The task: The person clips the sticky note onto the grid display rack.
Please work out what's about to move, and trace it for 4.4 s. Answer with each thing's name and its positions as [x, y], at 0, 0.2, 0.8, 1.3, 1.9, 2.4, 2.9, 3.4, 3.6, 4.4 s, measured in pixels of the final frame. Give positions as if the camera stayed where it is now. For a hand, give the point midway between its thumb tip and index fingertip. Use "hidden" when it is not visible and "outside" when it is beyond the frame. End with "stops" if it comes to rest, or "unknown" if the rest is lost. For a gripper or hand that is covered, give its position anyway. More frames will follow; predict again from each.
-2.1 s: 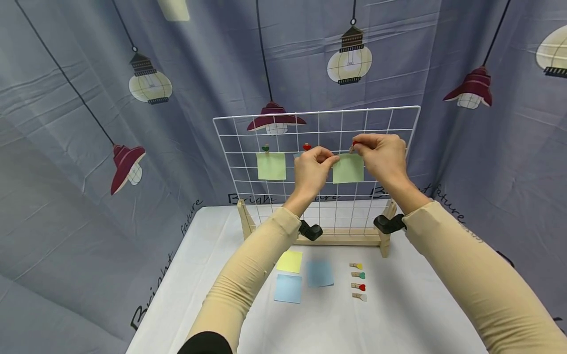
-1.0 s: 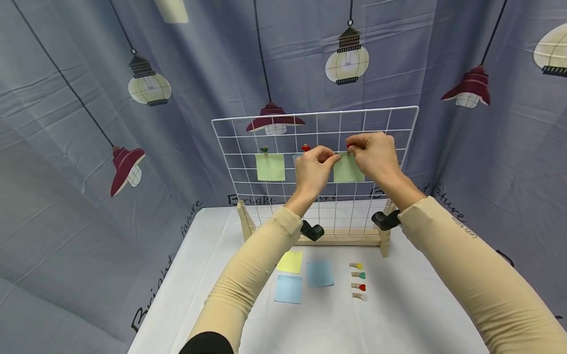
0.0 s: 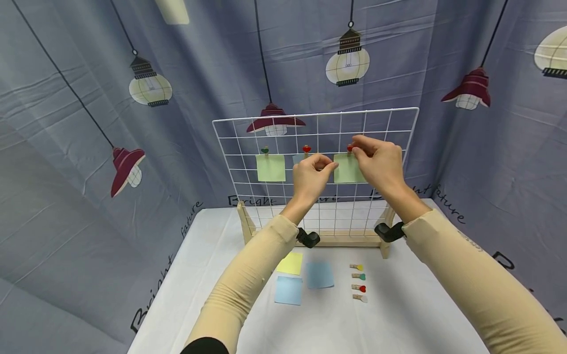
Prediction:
left hand: [343, 164] [343, 166] [338, 173] [332, 181] [318, 192] [305, 204] [297, 210] [287, 215] [285, 215] [275, 222]
right hand: [360, 142] [361, 143] [360, 154] [360, 170] [361, 185] [364, 196] [368, 203] [372, 209] [372, 210] [369, 214]

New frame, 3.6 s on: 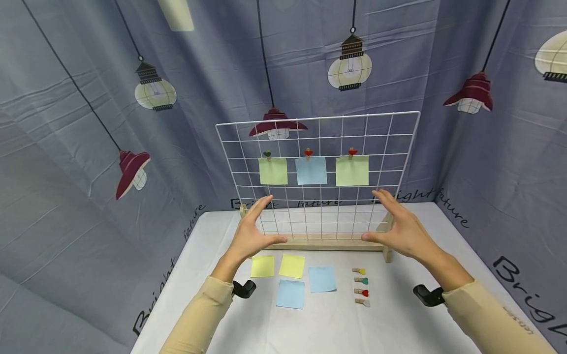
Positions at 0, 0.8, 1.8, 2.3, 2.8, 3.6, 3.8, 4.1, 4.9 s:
left hand: [287, 218] [277, 225] [270, 241] [267, 245] [266, 246] [267, 252] [267, 253] [267, 254] [267, 258]
right hand: [374, 213] [371, 217] [368, 221] [367, 224] [368, 226] [367, 237] [366, 238] [365, 239] [361, 245]

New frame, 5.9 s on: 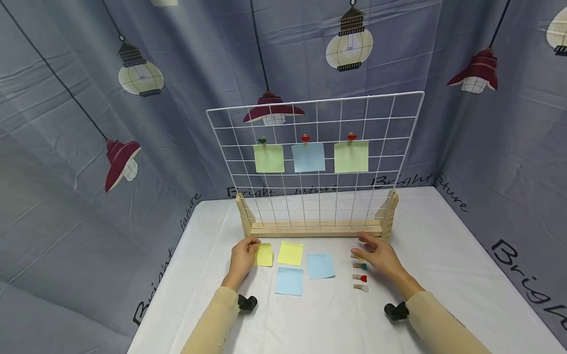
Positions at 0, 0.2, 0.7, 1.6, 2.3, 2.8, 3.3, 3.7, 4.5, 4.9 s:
yellow sticky note: [263, 255] [264, 251] [264, 242] [271, 238] [269, 239] [265, 236] [264, 235] [265, 232] [264, 228] [266, 224]
yellow heart clothespin: [355, 257] [355, 257] [355, 257] [356, 257] [357, 253] [353, 242] [346, 235] [343, 230] [329, 214] [321, 210]
left hand: [266, 244] [265, 240] [266, 230] [268, 230] [268, 228] [265, 224] [264, 221] [263, 218] [262, 218] [262, 212]
right hand: [362, 241] [362, 243] [366, 248] [368, 258] [367, 254] [364, 244] [356, 233] [352, 227] [338, 211] [329, 206]

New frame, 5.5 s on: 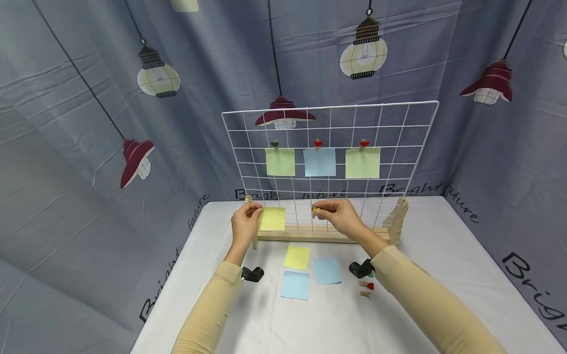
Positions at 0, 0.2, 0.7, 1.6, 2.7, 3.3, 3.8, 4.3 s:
yellow sticky note: [272, 219] [273, 217] [272, 211] [269, 205] stops
yellow heart clothespin: [315, 212] [310, 210] [294, 206] [275, 193] [271, 190] stops
left hand: [269, 208] [270, 206] [266, 202] [264, 194] stops
right hand: [321, 209] [317, 208] [302, 202] [283, 189] [276, 187] stops

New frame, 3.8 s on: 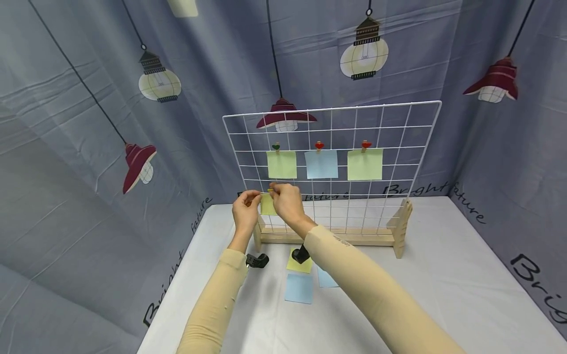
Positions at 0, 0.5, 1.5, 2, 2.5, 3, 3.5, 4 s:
left hand: [267, 194] [268, 196] [272, 201] [274, 208] [287, 213] [297, 219] [305, 222] [306, 226]
right hand: [276, 188] [275, 188] [285, 197] [298, 203] [319, 208] [342, 211] [361, 215] [369, 219]

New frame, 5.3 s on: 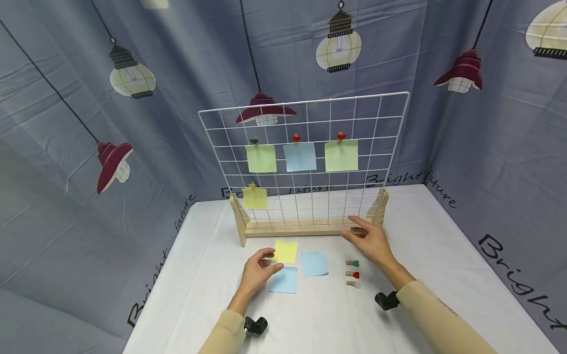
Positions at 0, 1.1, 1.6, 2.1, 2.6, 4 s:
blue sticky note: [283, 280] [283, 280] [283, 279] [283, 270] [283, 260] [285, 239]
left hand: [286, 258] [285, 270] [284, 269] [283, 256] [283, 246] [283, 225]
right hand: [352, 225] [353, 230] [355, 231] [356, 233] [359, 242] [363, 261]

